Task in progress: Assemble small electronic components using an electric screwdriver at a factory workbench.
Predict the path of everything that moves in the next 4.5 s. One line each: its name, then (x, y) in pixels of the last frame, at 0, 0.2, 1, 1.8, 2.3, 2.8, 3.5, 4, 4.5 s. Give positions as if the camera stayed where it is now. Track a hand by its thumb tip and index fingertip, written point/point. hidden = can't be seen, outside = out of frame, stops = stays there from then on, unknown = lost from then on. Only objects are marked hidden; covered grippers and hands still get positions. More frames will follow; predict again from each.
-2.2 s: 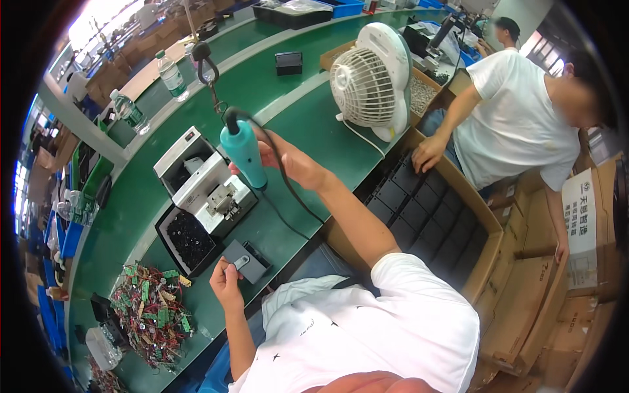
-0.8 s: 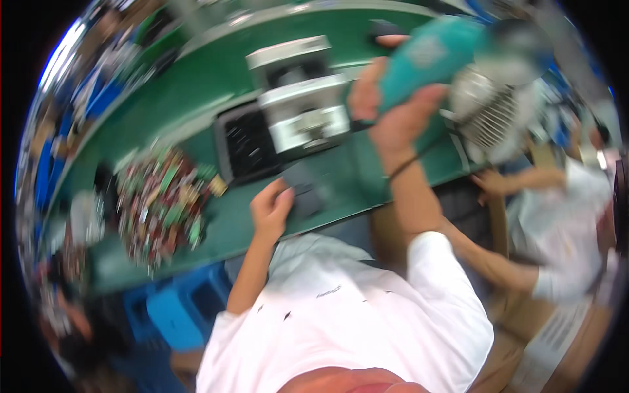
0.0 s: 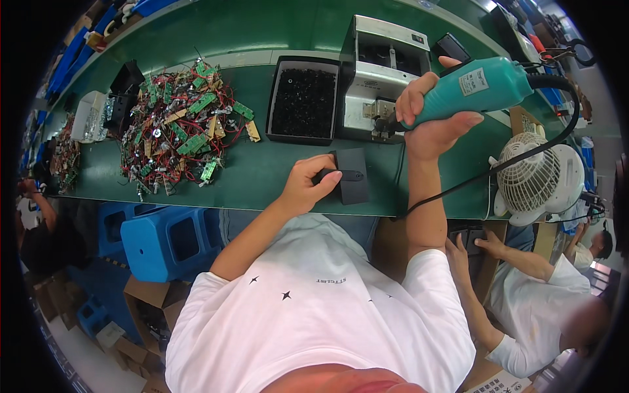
teal electric screwdriver: (467, 91) (474, 111) (467, 150) (516, 245) (499, 226) (496, 198) (453, 152) (481, 121) (469, 113)
black plastic housing with bracket: (352, 177) (350, 177) (348, 179) (296, 92) (247, 6) stops
black plastic housing with bracket: (451, 49) (451, 49) (451, 49) (451, 49) (371, 26) (361, 2) (379, 103) (349, 161) (357, 167)
right hand: (493, 120)/(432, 51) (502, 130)/(431, 60) (503, 197)/(428, 95) (521, 286)/(524, 218) (504, 251)/(473, 190) (489, 206)/(483, 149) (386, 156)/(409, 133) (509, 165)/(456, 75) (498, 157)/(442, 75)

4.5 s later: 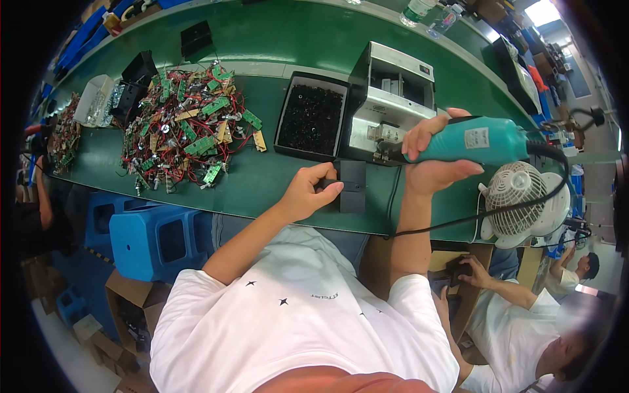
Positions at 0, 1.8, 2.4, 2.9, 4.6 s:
teal electric screwdriver: (465, 142) (474, 173) (452, 186) (471, 234) hidden
black plastic housing with bracket: (351, 187) hidden (353, 188) (292, 27) hidden
right hand: (488, 183)/(444, 107) (507, 225)/(449, 132) (475, 238)/(414, 151) (493, 268)/(467, 216) outside

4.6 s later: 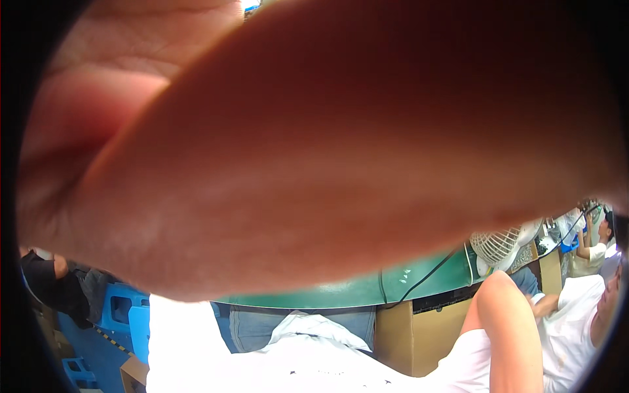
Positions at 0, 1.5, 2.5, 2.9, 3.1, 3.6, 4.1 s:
black plastic housing with bracket: hidden hidden (424, 155) (437, 165) (502, 244) (383, 293) (355, 252)

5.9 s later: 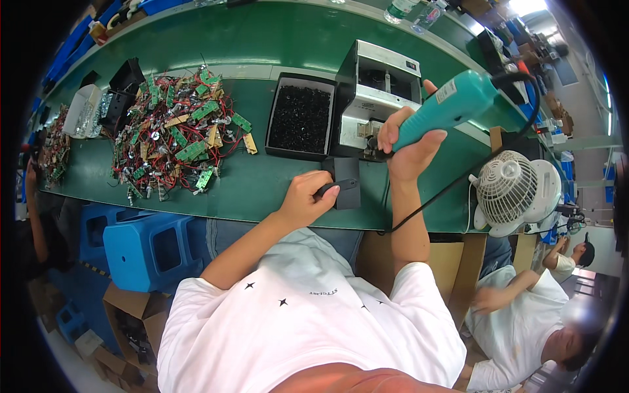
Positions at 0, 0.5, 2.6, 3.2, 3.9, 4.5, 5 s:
teal electric screwdriver: (442, 110) (462, 159) (460, 148) (455, 129) (451, 127) (447, 132) (444, 131)
right hand: (458, 150)/(435, 88) (475, 198)/(440, 111) (451, 150)/(474, 140) (443, 132)/(463, 123) (435, 120)/(469, 127) (432, 124)/(448, 128) (427, 124)/(460, 126)

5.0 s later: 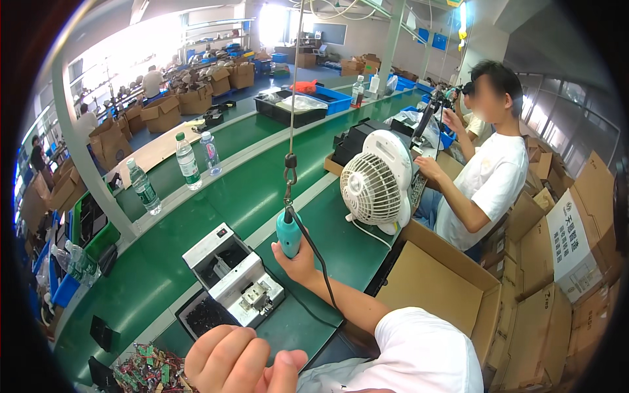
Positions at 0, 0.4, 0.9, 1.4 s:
left hand: (300, 351)/(290, 359) (323, 358)/(304, 343) (320, 364)/(301, 346) (319, 361)/(301, 343)

